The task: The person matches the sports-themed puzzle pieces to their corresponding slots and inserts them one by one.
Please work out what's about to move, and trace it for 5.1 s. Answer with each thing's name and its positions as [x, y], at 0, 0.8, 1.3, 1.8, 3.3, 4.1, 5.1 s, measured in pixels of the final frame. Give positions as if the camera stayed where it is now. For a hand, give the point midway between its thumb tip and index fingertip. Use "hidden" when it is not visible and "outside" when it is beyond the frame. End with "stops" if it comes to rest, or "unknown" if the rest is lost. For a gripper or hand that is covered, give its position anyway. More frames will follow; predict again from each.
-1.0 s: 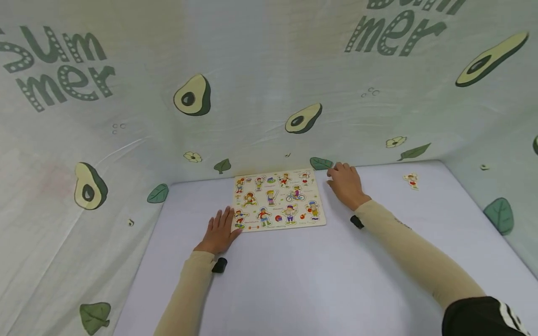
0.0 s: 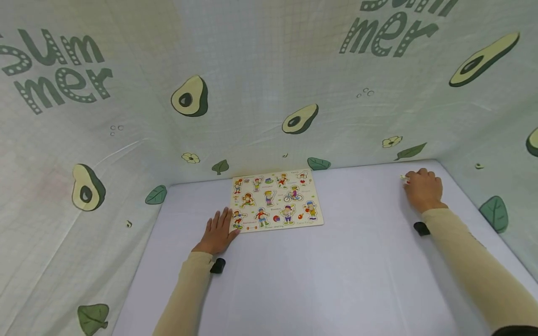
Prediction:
small wooden child-figure puzzle piece: [407, 180] [406, 180] [388, 179] [363, 176] [304, 179] stops
right hand: [415, 181] [417, 179] [399, 177] [369, 175] [308, 176] [306, 177] [369, 193]

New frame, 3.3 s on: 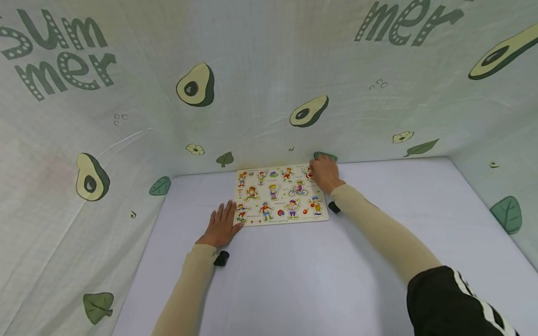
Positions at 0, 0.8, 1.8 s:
right hand: [314, 172] [312, 172] [378, 190]

